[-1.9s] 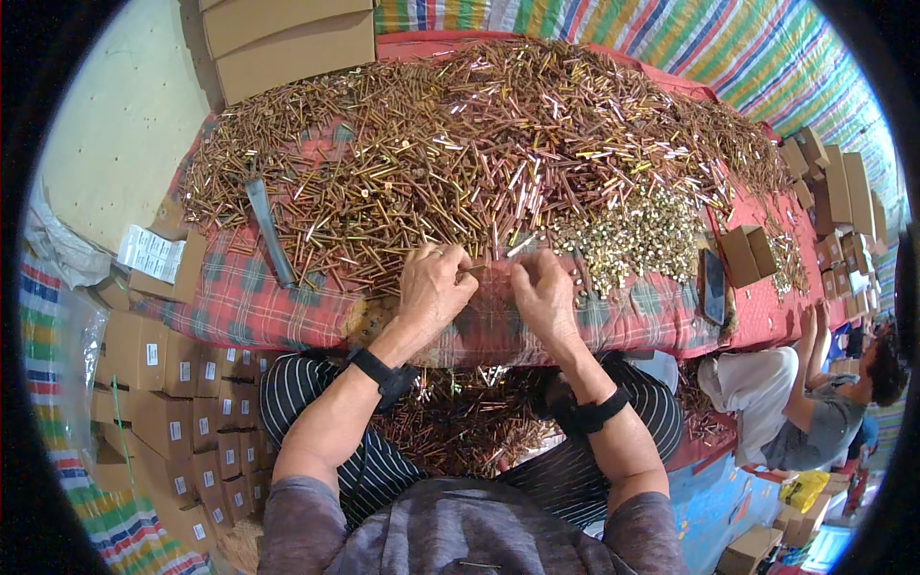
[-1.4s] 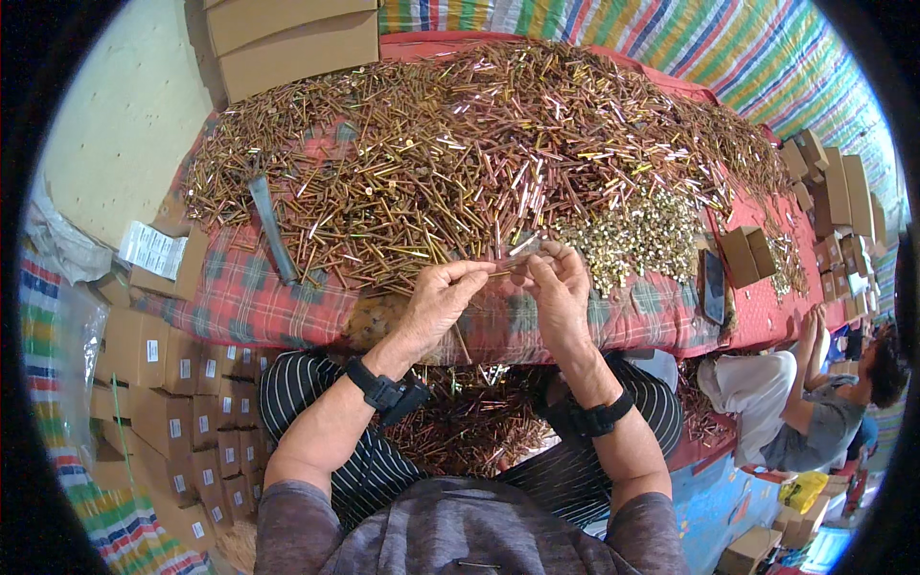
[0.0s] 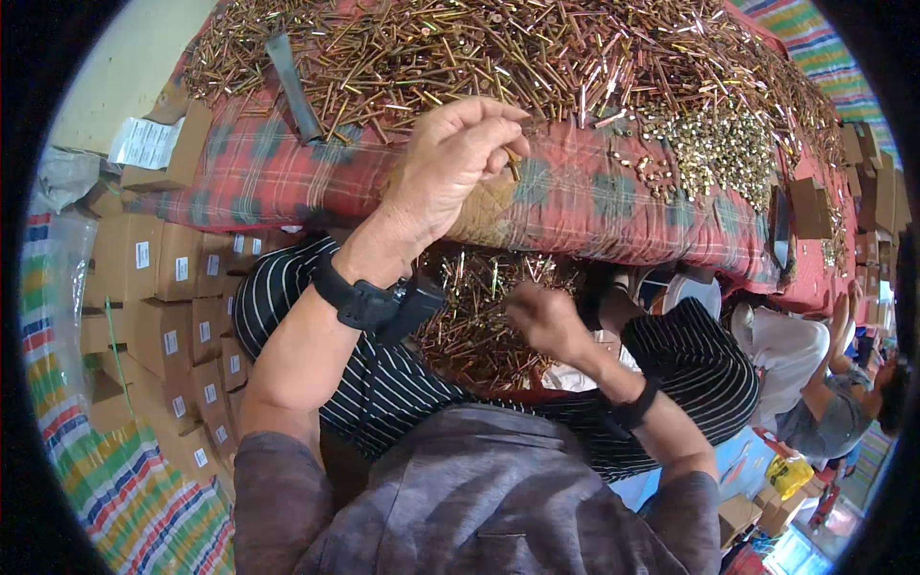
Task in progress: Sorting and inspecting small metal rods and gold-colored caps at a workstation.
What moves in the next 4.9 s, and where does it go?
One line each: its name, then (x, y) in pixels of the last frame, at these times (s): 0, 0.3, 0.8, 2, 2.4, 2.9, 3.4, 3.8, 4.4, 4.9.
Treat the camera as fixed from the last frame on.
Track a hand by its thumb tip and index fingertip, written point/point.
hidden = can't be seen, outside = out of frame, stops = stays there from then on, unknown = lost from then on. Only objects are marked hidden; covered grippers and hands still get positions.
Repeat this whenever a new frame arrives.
long brass screw: (520, 119) (463, 102) (444, 106) (459, 131) (468, 126) (472, 113) (518, 128) (554, 131) (578, 138) (574, 133)
copper-colored metal sleeve: (525, 119) (467, 100) (446, 106) (460, 130) (470, 125) (475, 112) (522, 128) (558, 132) (581, 139) (579, 133)
long brass screw: hidden hidden hidden hidden hidden (459, 288) (598, 188) (596, 159) stops
left hand: (517, 127)/(529, 122) (457, 110)/(468, 102) (434, 112)/(447, 108) (447, 138)/(463, 138) (458, 135)/(473, 132) (460, 122)/(472, 116) (503, 129)/(512, 124) (544, 135)/(551, 136) (572, 138)/(577, 140) (562, 131)/(564, 135)
right hand: (512, 311)/(512, 300) (475, 331)/(476, 328) (471, 325)/(475, 301) (475, 294)/(484, 295) (483, 294)/(488, 293) (465, 279)/(461, 295) (605, 175)/(596, 196) (625, 146)/(609, 152) (606, 140)/(599, 143) (610, 166)/(611, 157)

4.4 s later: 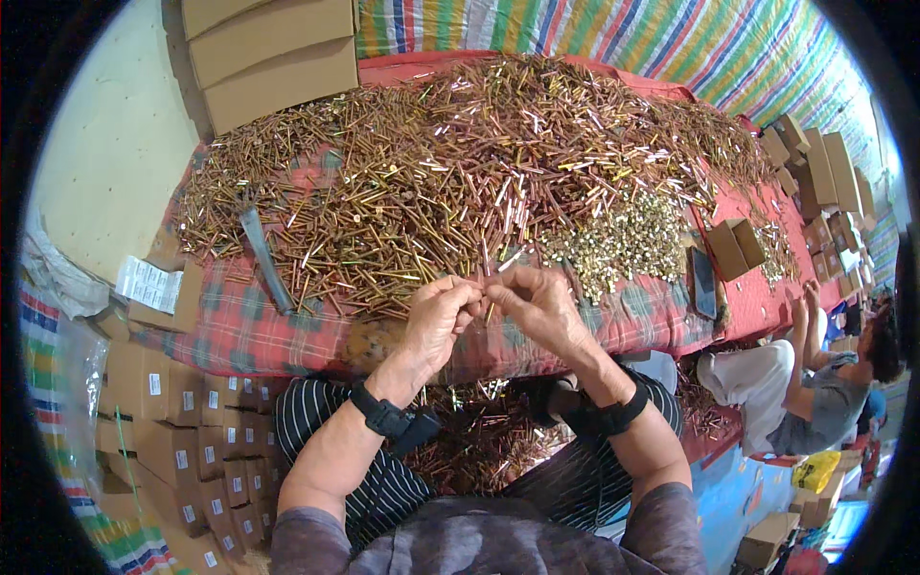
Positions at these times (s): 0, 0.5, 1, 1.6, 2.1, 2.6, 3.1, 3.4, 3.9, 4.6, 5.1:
long brass screw: (479, 290) (478, 284) (478, 287) (487, 302) (486, 293) (491, 301) (490, 304) (486, 301) (493, 364) hidden hidden
copper-colored metal sleeve: (482, 290) (482, 283) (481, 287) hidden hidden hidden hidden hidden (496, 370) hidden hidden
long brass screw: (489, 310) (489, 310) (489, 310) (489, 310) (489, 310) (489, 310) (489, 310) (489, 310) (489, 310) (471, 288) (467, 279)
small gold cap: hidden hidden (489, 285) (496, 301) (493, 294) (494, 299) (495, 304) hidden hidden hidden hidden
left hand: (474, 292)/(479, 292) (468, 285)/(471, 288) (471, 288)/(474, 288) (486, 298)/(485, 303) (485, 296)/(486, 302) (489, 304)/(490, 307) (486, 303)/(487, 304) (487, 305)/(489, 303) (503, 333)/(496, 327) (468, 276)/(466, 273) (460, 273)/(456, 272)
right hand: (500, 287)/(498, 288) (524, 294)/(523, 286) (498, 285)/(492, 283) (500, 288)/(501, 301) (499, 300)/(496, 292) (501, 294)/(514, 314) (500, 293)/(505, 314) (498, 293)/(506, 312) (519, 273)/(532, 284) (521, 274)/(515, 262) (512, 297)/(508, 282)

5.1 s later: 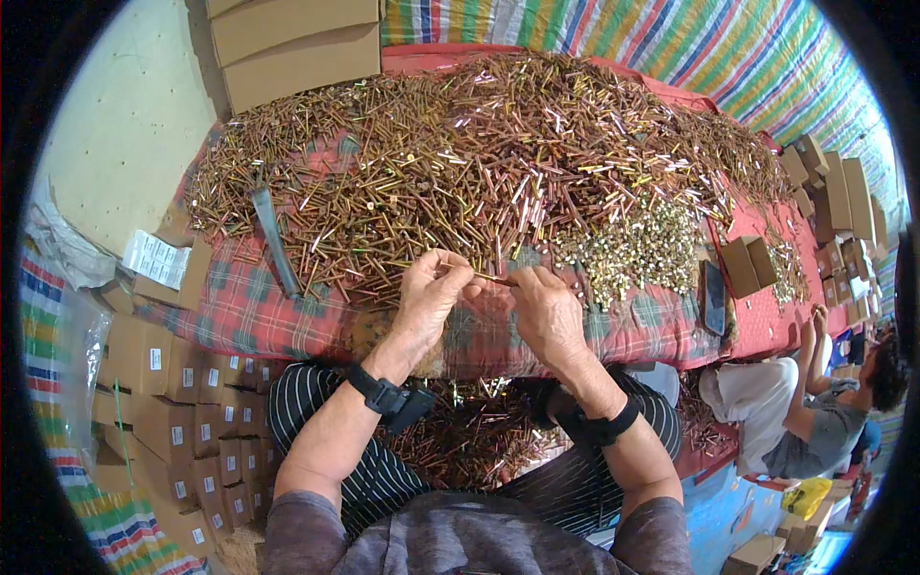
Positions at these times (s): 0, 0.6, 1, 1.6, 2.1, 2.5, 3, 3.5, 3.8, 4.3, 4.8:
long brass screw: (479, 276) (479, 280) (476, 278) (485, 293) (483, 294) (489, 305) hidden hidden hidden hidden hidden
copper-colored metal sleeve: (505, 282) (485, 279) (484, 279) (492, 292) (491, 293) (497, 305) hidden hidden hidden hidden hidden
left hand: (471, 269)/(468, 267) (471, 281)/(483, 280) (474, 283)/(480, 282) (484, 290)/(485, 291) (486, 294)/(485, 295) (489, 299)/(489, 301) (442, 299)/(438, 287) (461, 311)/(454, 296) (470, 320)/(467, 287) (474, 295)/(471, 284) (475, 275)/(472, 263)
right hand: (522, 297)/(519, 282) (545, 269)/(547, 266) (537, 268)/(538, 268) (505, 288)/(501, 284) (500, 292)/(502, 297) (498, 288)/(505, 305) (495, 273)/(509, 276) (488, 254)/(501, 253) (529, 226)/(550, 209) (533, 260)/(534, 252) (542, 285)/(540, 279)

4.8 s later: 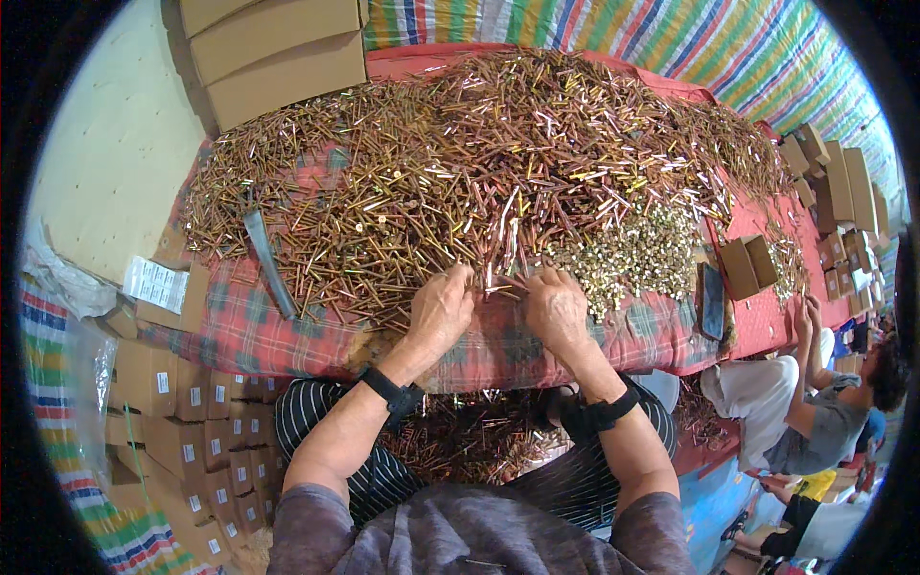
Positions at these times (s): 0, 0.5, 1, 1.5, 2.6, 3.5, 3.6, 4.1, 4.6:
long brass screw: hidden (447, 277) (460, 286) (465, 295) (482, 299) (491, 308) stops
copper-colored metal sleeve: (517, 285) (498, 290) (491, 294) (495, 299) (486, 298) (495, 308) stops
left hand: (467, 290)/(464, 278) (450, 273)/(448, 270) (458, 280)/(455, 276) (469, 288)/(470, 282) (482, 302)/(486, 301) (483, 308)/(483, 308) (484, 307)/(483, 308) (486, 308)/(486, 308) (489, 315)/(490, 313)
right hand: (535, 297)/(534, 290) (522, 298)/(518, 288) (517, 308)/(511, 296) (522, 309)/(514, 297) (542, 309)/(541, 301) (503, 312)/(501, 303) (505, 311)/(504, 302) (503, 314)/(504, 305) (505, 316)/(508, 316)

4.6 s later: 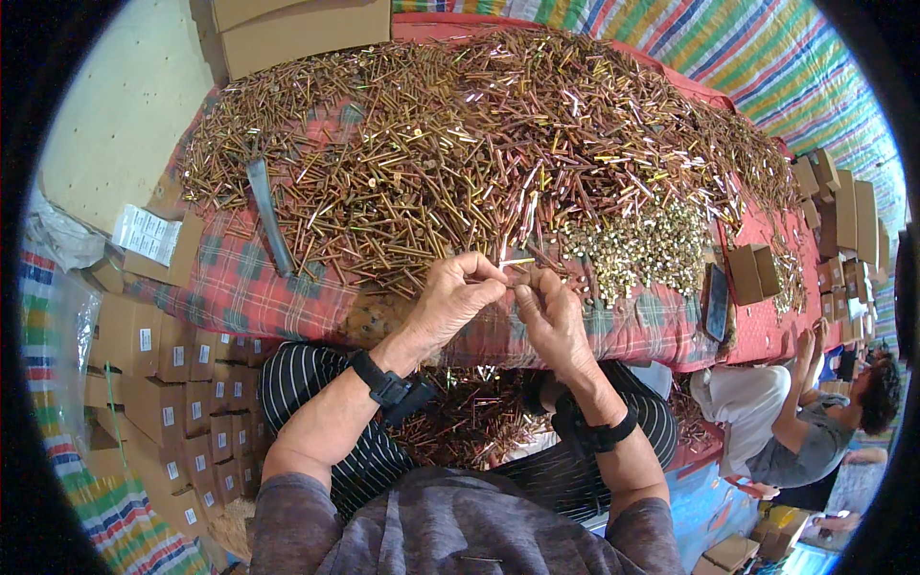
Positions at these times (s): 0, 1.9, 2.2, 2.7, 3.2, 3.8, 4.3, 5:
long brass screw: hidden (481, 244) (496, 259) (494, 272) (507, 273) (494, 276) (500, 282) (500, 285)
copper-colored metal sleeve: hidden (523, 268) (517, 267) (509, 276) (511, 274) (499, 275) (504, 282) (503, 285)
left hand: (502, 287)/(504, 285) (483, 253)/(489, 240) (491, 261)/(498, 262) (494, 276)/(500, 271) (502, 279)/(511, 279) (492, 274)/(494, 274) (491, 277)/(491, 278) (493, 279)/(489, 282)
right hand: (518, 290)/(522, 291) (548, 270)/(552, 264) (536, 272)/(537, 260) (530, 286)/(527, 263) (551, 272)/(553, 263) (548, 279)/(547, 271) (513, 286)/(511, 278) (509, 295)/(512, 284)

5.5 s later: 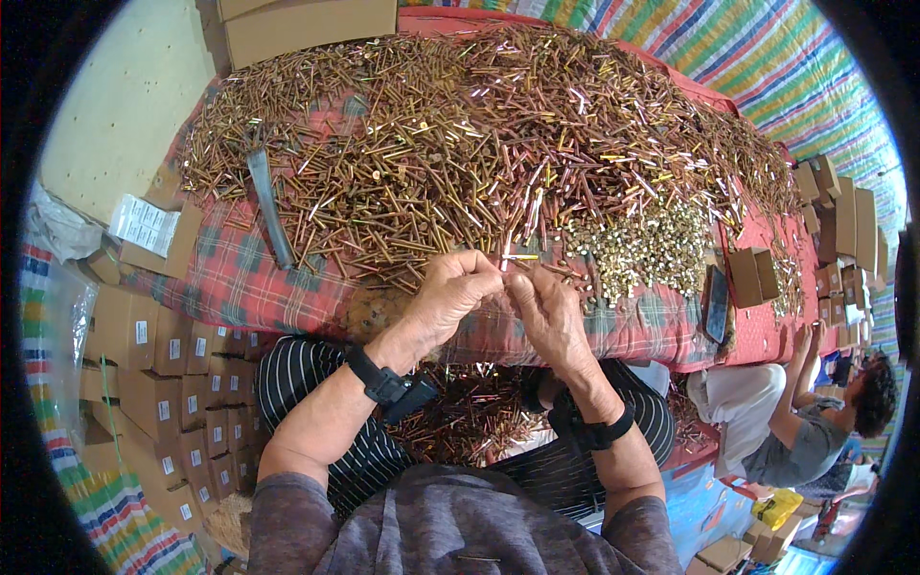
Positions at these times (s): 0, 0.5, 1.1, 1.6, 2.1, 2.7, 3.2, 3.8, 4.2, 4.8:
long brass screw: hidden hidden hidden (472, 274) (477, 254) (478, 256) (496, 281) stops
copper-colored metal sleeve: hidden hidden (523, 268) (522, 271) (509, 278) (505, 267) (508, 281) (499, 274) stops
left hand: (500, 281)/(497, 284) (502, 291)/(500, 292) (452, 258)/(446, 244) (460, 277)/(462, 269) (475, 243)/(472, 244) (481, 251)/(474, 244) (488, 279)/(492, 279) (486, 271)/(487, 272) (490, 273)/(493, 273) (493, 283)/(496, 285)
right hand: (512, 286)/(515, 288) (512, 283)/(513, 296) (557, 279)/(554, 268) (537, 286)/(536, 273) (518, 293)/(517, 276) (530, 285)/(524, 267) (544, 268)/(543, 258) (537, 260)/(540, 256) (513, 278)/(510, 274) (514, 271)/(512, 289)

